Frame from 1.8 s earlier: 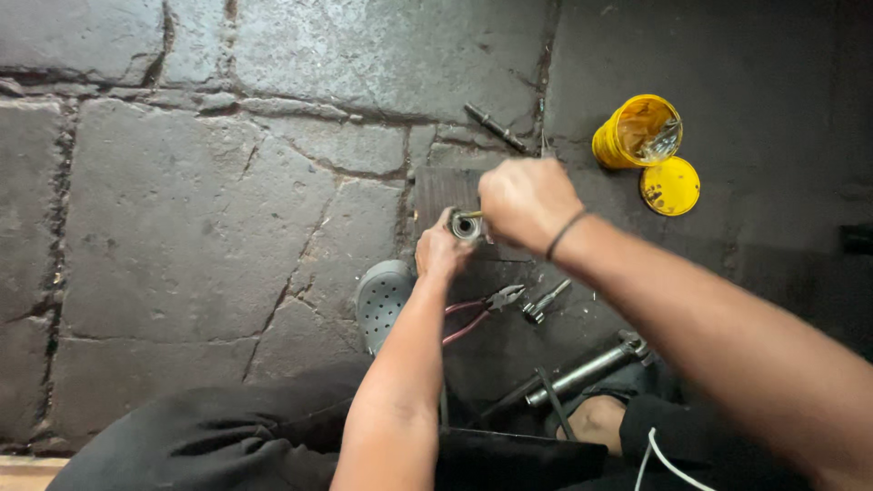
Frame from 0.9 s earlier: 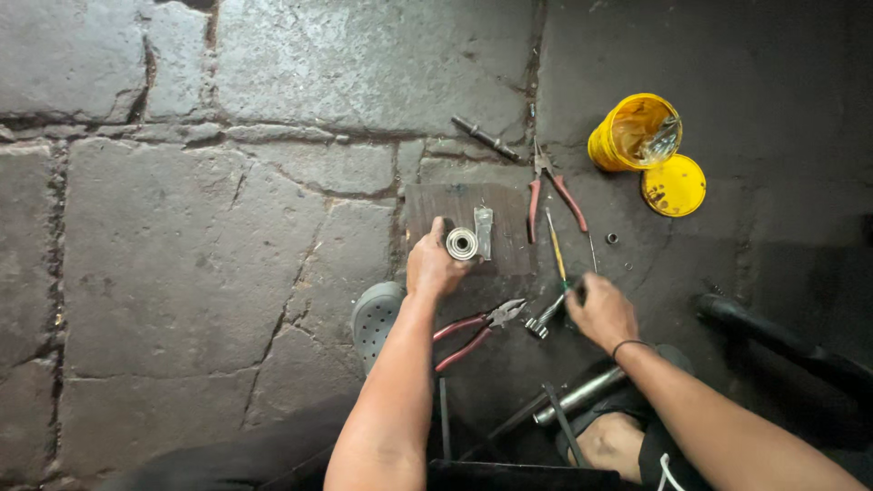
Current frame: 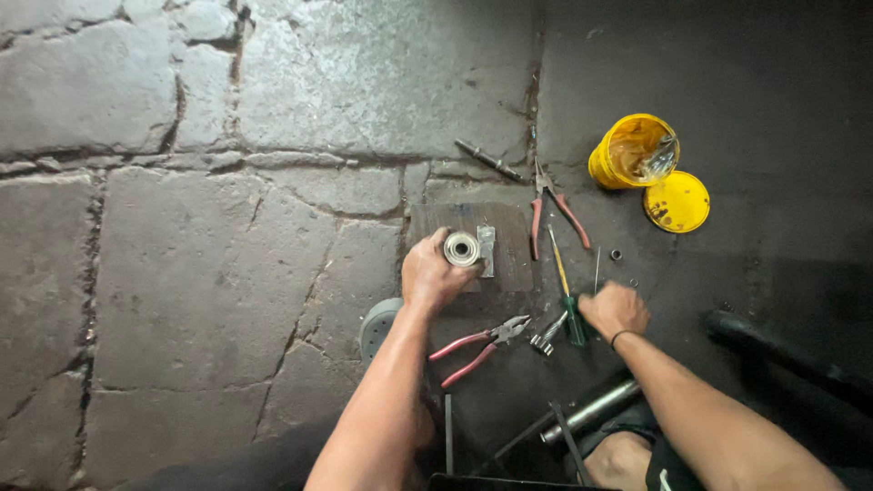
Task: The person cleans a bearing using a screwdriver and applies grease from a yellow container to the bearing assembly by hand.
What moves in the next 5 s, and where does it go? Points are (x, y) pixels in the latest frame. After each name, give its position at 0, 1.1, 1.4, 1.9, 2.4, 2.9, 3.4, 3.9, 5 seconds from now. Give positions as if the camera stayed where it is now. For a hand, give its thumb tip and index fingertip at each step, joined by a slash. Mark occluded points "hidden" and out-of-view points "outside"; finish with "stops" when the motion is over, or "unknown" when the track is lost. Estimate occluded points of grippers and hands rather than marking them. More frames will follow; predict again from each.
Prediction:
metal ball bearing assembly: (461, 250) (606, 375) (608, 365) (593, 341) (591, 339) (577, 328) (585, 330) (602, 331) (579, 318)
thin metal pin: (597, 271) (717, 348) (692, 361) (667, 349) (669, 346) (677, 386) (661, 363) (653, 345) (654, 361)
metal bearing shield ring: (461, 250) (611, 375) (614, 366) (601, 341) (601, 340) (585, 328) (591, 330) (606, 332) (585, 319)
left hand: (485, 261)/(454, 229) (619, 418)/(632, 331) (623, 413)/(625, 315) (598, 381)/(599, 279) (586, 366)/(598, 274) (571, 363)/(585, 271) (602, 377)/(588, 304) (636, 399)/(614, 308) (610, 374)/(586, 298)
right hand: (582, 291)/(601, 290) outside/(830, 358) (857, 449)/(788, 363) (820, 435)/(739, 349) (820, 432)/(732, 347) (807, 459)/(757, 396) (787, 438)/(749, 385) (782, 427)/(757, 368) (757, 422)/(737, 400)

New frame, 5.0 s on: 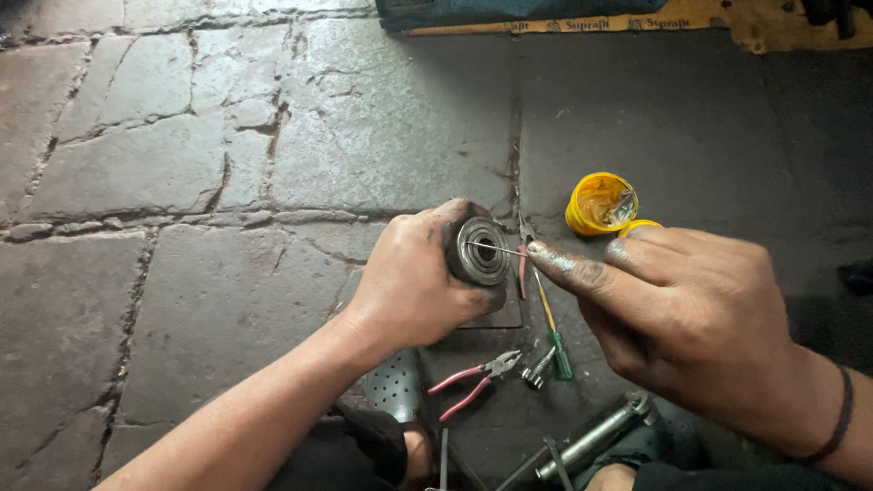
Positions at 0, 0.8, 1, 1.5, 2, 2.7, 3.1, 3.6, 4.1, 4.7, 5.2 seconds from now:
metal ball bearing assembly: (479, 251) (478, 255) (492, 266) (504, 273) (504, 266) (507, 270) (505, 264) (503, 262) (500, 256) (495, 253) (490, 260)
thin metal pin: (502, 248) (507, 253) (511, 265) (521, 271) (522, 263) (523, 267) (527, 262) (522, 260) (526, 260) (519, 255) (567, 259)
metal bearing shield ring: (483, 251) (482, 255) (496, 266) (508, 273) (508, 266) (511, 270) (508, 264) (507, 262) (502, 254) (498, 251) (491, 259)
left hand: (500, 286)/(485, 241) (486, 295)/(472, 234) (492, 299)/(488, 233) (503, 306)/(506, 242) (517, 306)/(524, 248) (515, 309)/(531, 250) (524, 302)/(531, 249) (521, 297)/(524, 246) (523, 303)/(528, 245) (516, 303)/(505, 240) (502, 309)/(498, 235)
right hand: (575, 291)/(540, 258) (575, 286)/(541, 243) (596, 292)/(540, 255) (618, 309)/(576, 270) (575, 296)/(546, 256) (585, 306)/(552, 268) (580, 303)/(559, 257) (581, 296)/(559, 256) (563, 281)/(569, 269) (555, 279)/(553, 262) (595, 276)/(571, 257)

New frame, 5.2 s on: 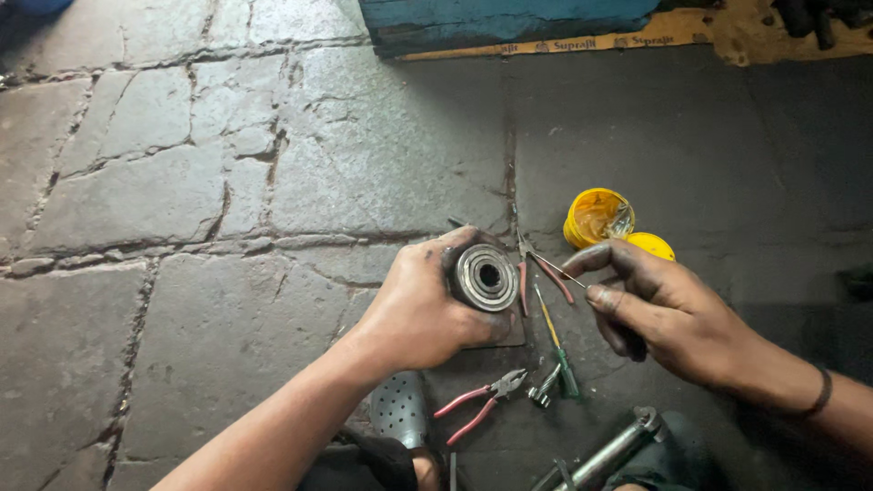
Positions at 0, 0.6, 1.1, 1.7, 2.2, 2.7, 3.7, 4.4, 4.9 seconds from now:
metal ball bearing assembly: (486, 278) (489, 276) (481, 291) (452, 275) (460, 281) (460, 288) (456, 286) (456, 279) (455, 268)
yellow-shaft screwdriver with green handle: (555, 340) (556, 332) (561, 279) (598, 297) (594, 299) (595, 327) (574, 320) (575, 330) (586, 318)
thin metal pin: (562, 273) hidden hidden (619, 387) stops
metal bearing shield ring: (487, 277) (489, 275) (482, 291) (457, 274) (464, 281) (464, 287) (458, 286) (459, 279) (458, 268)
left hand: (500, 326)/(492, 253) (530, 346)/(529, 272) (508, 346)/(506, 283) (475, 312)/(462, 257) (473, 312)/(459, 262) (467, 318)/(452, 276) (458, 313)/(446, 266) (466, 306)/(443, 261) (474, 291)/(449, 257)
right hand: (589, 290)/(565, 272) (572, 369)/(587, 346) (568, 312)/(567, 322) (676, 352)/(633, 284) (689, 357)/(635, 288) (681, 382)/(638, 324) (665, 400)/(620, 326) (652, 394)/(619, 346) (658, 376)/(634, 334)

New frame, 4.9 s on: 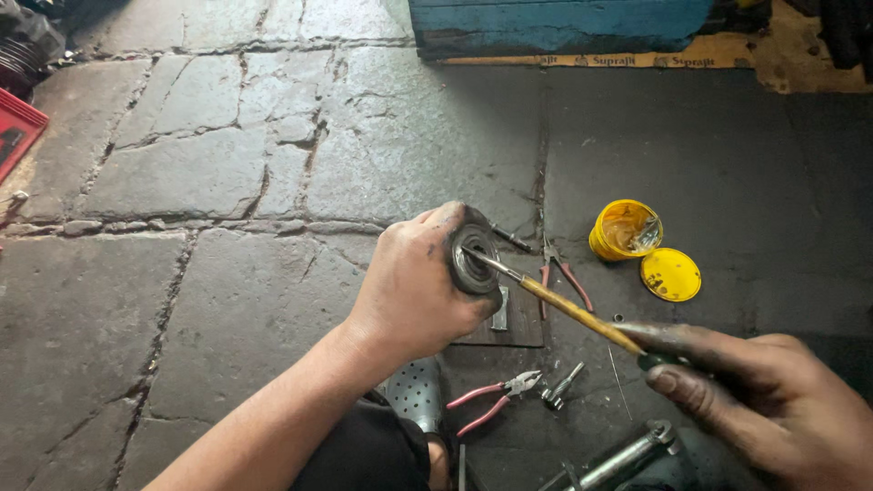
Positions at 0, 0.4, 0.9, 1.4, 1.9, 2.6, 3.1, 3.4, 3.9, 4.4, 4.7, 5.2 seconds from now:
metal ball bearing assembly: (473, 259) (470, 258) (469, 282) (468, 267) (463, 251) (459, 253) (476, 254) (486, 264) (486, 267) (516, 298) (502, 314) (521, 297)
yellow-shaft screwdriver with green handle: (597, 325) (596, 317) (586, 333) (591, 336) (610, 314) (595, 305) (579, 300) (598, 308) hidden (572, 354) (543, 337) (543, 337)
metal bearing shield ring: (476, 259) (473, 258) (471, 280) (471, 267) (466, 250) (460, 253) (489, 252) (553, 272) (563, 330) hidden hidden hidden
left hand: (489, 283)/(469, 248) (489, 285)/(470, 244) (474, 303)/(463, 260) (485, 294)/(464, 248) (493, 283)/(471, 242) (494, 291)/(477, 246) (513, 299)/(494, 256) (519, 303)/(512, 254) (515, 297)/(505, 249) (511, 329)/(502, 255) (540, 363)/(515, 282) (582, 324)/(528, 271)
right hand: (665, 392)/(645, 349) (672, 393)/(649, 338) (655, 408)/(622, 342) (647, 385)/(618, 355) (660, 350)/(626, 333) (646, 360)/(624, 319) (618, 341)/(589, 324) (625, 348)/(612, 339) (582, 351)/(584, 356) (541, 373)/(548, 373) (548, 344)/(557, 336) (624, 288)/(633, 262)

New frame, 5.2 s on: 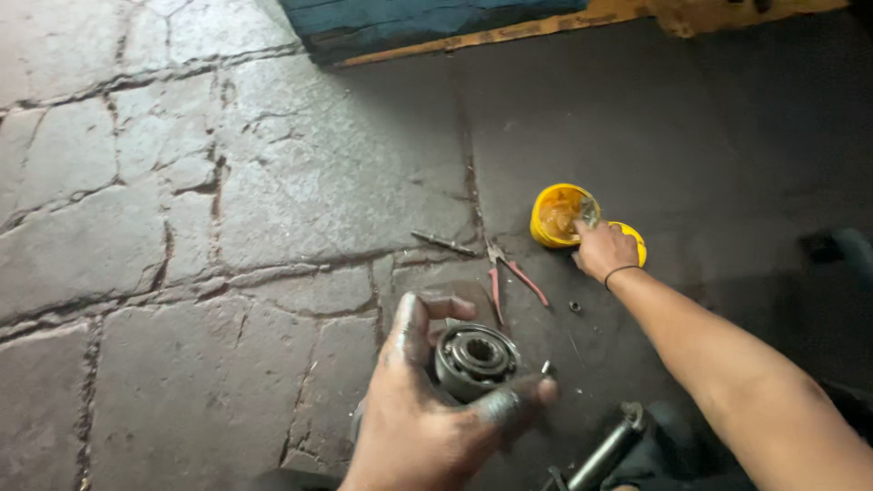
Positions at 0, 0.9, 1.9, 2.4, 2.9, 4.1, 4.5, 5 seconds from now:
metal ball bearing assembly: (476, 360) (476, 343) (560, 365) (551, 349) (569, 350) (573, 332) (562, 325) (568, 339)
left hand: (549, 387)/(478, 319) (548, 367)/(473, 316) (611, 404)/(543, 262) (589, 383)/(533, 261) (609, 387)/(553, 259) (625, 369)/(543, 252) (613, 359)/(537, 249) (615, 367)/(553, 263)
right hand: (576, 254)/(580, 225) (563, 223)/(579, 192) (774, 312)/(632, 325) (646, 430)/(620, 324) (607, 413)/(593, 320) (737, 264)/(605, 276) (652, 378)/(592, 292) (772, 267)/(615, 291)

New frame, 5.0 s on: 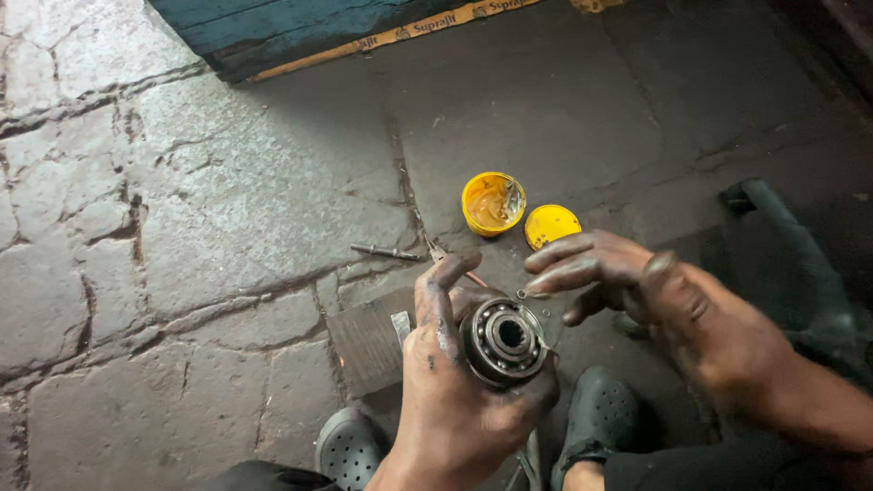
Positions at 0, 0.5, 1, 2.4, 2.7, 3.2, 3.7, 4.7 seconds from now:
metal ball bearing assembly: (506, 340) (501, 334) (496, 332) (482, 310) (456, 309) (435, 330) (417, 322) (471, 341)
left hand: (551, 359)/(484, 269) (551, 366)/(473, 262) (550, 365)/(476, 267) (516, 335)/(463, 284) (503, 351)/(436, 276) (488, 357)/(405, 267) (469, 359)/(438, 296) (509, 359)/(472, 302)
right hand: (658, 253)/(542, 288) (623, 292)/(513, 294) (620, 349)/(545, 301) (672, 164)/(585, 201) (552, 188)/(552, 187) (536, 230)/(526, 212) (518, 205)/(512, 208) (593, 257)/(489, 292)

